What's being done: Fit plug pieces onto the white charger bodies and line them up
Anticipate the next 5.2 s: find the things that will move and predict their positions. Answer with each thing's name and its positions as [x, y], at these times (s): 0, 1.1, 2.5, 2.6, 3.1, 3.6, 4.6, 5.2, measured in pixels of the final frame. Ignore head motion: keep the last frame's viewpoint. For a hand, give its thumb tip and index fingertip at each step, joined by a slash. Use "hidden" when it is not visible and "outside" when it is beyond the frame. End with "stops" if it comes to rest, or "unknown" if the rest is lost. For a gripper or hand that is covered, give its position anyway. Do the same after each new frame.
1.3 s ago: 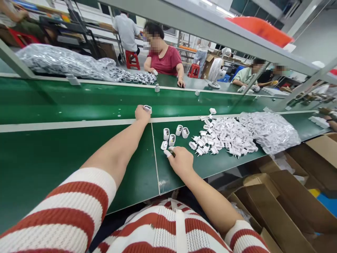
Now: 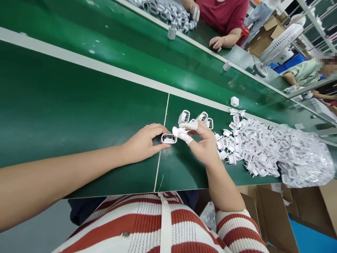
white charger body: [169, 138] [164, 141] [159, 140] [159, 140] [158, 140] [160, 143] [137, 59] [124, 47]
white two-pin plug piece: [176, 131] [181, 130] [159, 139] [159, 139] [160, 139] [162, 139] [137, 53] [121, 37]
white charger body: [234, 101] [234, 101] [234, 101] [234, 101] [234, 101] [234, 101] [234, 101] [173, 76]
left hand: [172, 144]/[170, 137] [170, 156]/[171, 130] [167, 146]/[166, 140] [167, 146]/[166, 140] [167, 144]/[165, 140] [159, 148]/[170, 144] [144, 65]/[137, 62] [170, 81]/[163, 71]
right hand: [178, 133]/[179, 127] [177, 133]/[176, 129] [171, 139]/[163, 135] [171, 139]/[163, 135] [170, 138]/[164, 136] [169, 151]/[171, 134] [223, 118]/[222, 110] [224, 125]/[222, 118]

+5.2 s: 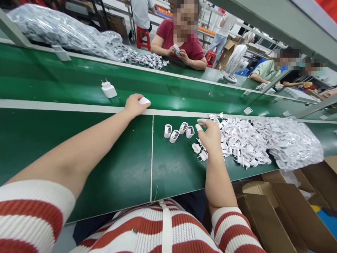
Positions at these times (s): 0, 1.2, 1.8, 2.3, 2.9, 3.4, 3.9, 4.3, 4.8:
white charger body: [144, 102] [138, 155] [137, 155] [130, 155] [128, 156] [118, 160] [121, 159] [114, 160] [115, 161]
white two-pin plug piece: hidden [116, 156] [106, 152] [105, 155] [100, 158] [62, 171] [52, 164] [58, 169] [69, 170]
left hand: [150, 105]/[144, 99] [155, 162]/[158, 149] [154, 160]/[157, 152] stops
right hand: [200, 127]/[198, 122] [154, 154]/[158, 145] [153, 152]/[155, 140] [150, 153]/[148, 149] [153, 152]/[150, 152] [150, 151]/[148, 150] [155, 146]/[154, 143] [150, 150]/[150, 149] [151, 152]/[149, 149]

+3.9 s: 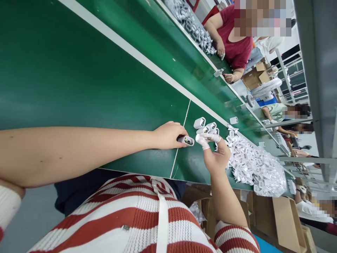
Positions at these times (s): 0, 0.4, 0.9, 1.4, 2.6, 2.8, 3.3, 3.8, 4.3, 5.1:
white charger body: [186, 141] [180, 138] [189, 143] [204, 94] [195, 68] stops
white two-pin plug piece: [200, 138] [184, 138] [201, 146] [209, 92] [200, 60] stops
white charger body: [200, 123] [200, 123] [200, 123] [200, 123] [194, 132] [195, 133] [192, 131] [189, 131] [194, 136] [194, 67]
white two-pin plug piece: hidden hidden hidden hidden [290, 164] [247, 143] [206, 130] [200, 129] [207, 137] [199, 62]
left hand: [185, 146]/[186, 141] [186, 145]/[186, 141] [185, 145]/[185, 141] [188, 93]/[186, 86] [192, 136]/[189, 127] [192, 138]/[191, 128] [191, 138]/[187, 135] [188, 138]/[186, 135] [189, 140]/[190, 134] [186, 76]/[180, 51]
right hand: [201, 139]/[202, 137] [190, 139]/[190, 137] [189, 140]/[188, 136] [214, 160]/[215, 159] [225, 140]/[217, 130] [210, 135]/[204, 129] [195, 133]/[192, 129] [193, 133]/[190, 130] [190, 134]/[191, 127] [218, 156]/[219, 156]

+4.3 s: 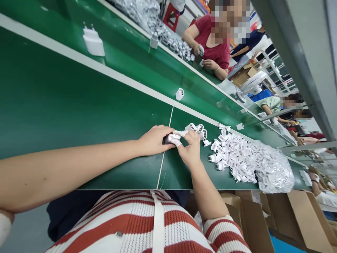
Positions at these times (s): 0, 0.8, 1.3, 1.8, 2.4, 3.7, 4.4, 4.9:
white charger body: [168, 139] [161, 73] [92, 39] stops
white two-pin plug piece: [173, 138] [162, 67] [82, 24] stops
white charger body: [180, 94] [180, 94] [178, 100] [175, 141] [173, 137] [178, 144] [168, 83] [153, 76]
white two-pin plug piece: hidden hidden [224, 155] [184, 135] [183, 133] [181, 142] [169, 79] [154, 69]
white two-pin plug piece: hidden hidden hidden hidden hidden hidden [210, 143] [222, 140]
left hand: [174, 144]/[175, 138] [164, 83]/[152, 61] [171, 100]/[172, 94] [175, 145]/[176, 133] [174, 144]/[174, 139] [176, 146]/[175, 139] [174, 76]/[159, 82] [195, 137]/[193, 127]
right hand: [174, 138]/[174, 131] [211, 156]/[212, 156] [213, 152]/[212, 148] [181, 132]/[180, 128] [183, 137]/[187, 130] [176, 141]/[174, 132] [206, 145]/[210, 140] [220, 143]/[222, 135]

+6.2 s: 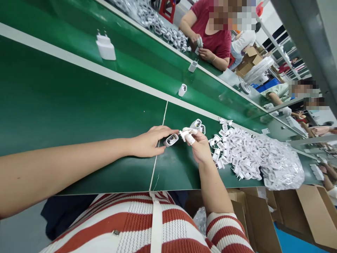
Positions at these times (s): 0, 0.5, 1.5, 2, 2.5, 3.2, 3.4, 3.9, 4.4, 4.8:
white charger body: [172, 140] [170, 142] [167, 141] [166, 141] [167, 105] [147, 71] stops
white two-pin plug piece: [184, 134] [181, 134] [167, 138] [166, 140] [168, 101] [148, 63] stops
white charger body: [183, 90] [183, 90] [183, 90] [183, 90] [183, 90] [118, 56] [150, 89] [168, 145] [169, 143] [163, 141]
white two-pin plug piece: hidden hidden hidden hidden hidden [243, 181] [263, 188] hidden hidden hidden
left hand: [168, 148]/[180, 132] [173, 147]/[174, 142] [170, 146]/[171, 144] [171, 146]/[170, 144] [170, 111]/[169, 105] [139, 54]/[119, 54] [155, 89]/[148, 76] [171, 146]/[173, 131] [171, 147]/[171, 140] [171, 146]/[172, 141]
right hand: [186, 134]/[185, 130] [181, 138]/[182, 128] [175, 141]/[173, 134] [176, 141]/[168, 139] [210, 159]/[214, 152] [212, 161]/[215, 157] [215, 153]/[212, 147] [191, 130]/[185, 128] [190, 132]/[187, 131] [180, 136]/[181, 134]

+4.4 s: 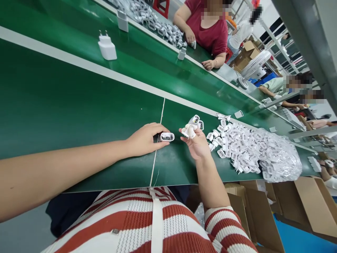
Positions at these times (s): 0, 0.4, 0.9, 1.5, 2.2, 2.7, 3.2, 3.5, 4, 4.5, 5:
white charger body: [167, 137] [163, 136] [151, 135] [146, 134] [139, 135] [146, 101] [130, 77] [118, 58] stops
white two-pin plug piece: hidden hidden hidden hidden [75, 131] [142, 95] [128, 67] [117, 46] stops
white charger body: [194, 120] [194, 120] [194, 120] [194, 120] [194, 120] [194, 120] [194, 120] [195, 121] [165, 133] [161, 130] [159, 131]
white two-pin plug piece: hidden hidden hidden hidden hidden hidden [207, 150] [208, 152] [199, 136] [165, 129] [163, 129]
left hand: [170, 143]/[170, 137] [170, 142]/[170, 137] [168, 141]/[168, 138] [168, 141]/[167, 137] [168, 140]/[167, 137] [163, 109]/[161, 104] [161, 65]/[137, 52] [198, 130]/[199, 115] [169, 141]/[171, 126] [168, 136]/[167, 133] [167, 135]/[166, 133]
right hand: [188, 127]/[186, 126] [178, 132]/[180, 129] [167, 133]/[166, 132] [165, 132]/[165, 130] [168, 133]/[167, 130] [202, 145]/[208, 137] [207, 150]/[206, 146] [207, 149]/[210, 145] [205, 135]/[199, 129] [172, 131]/[165, 125] [169, 131]/[162, 125]

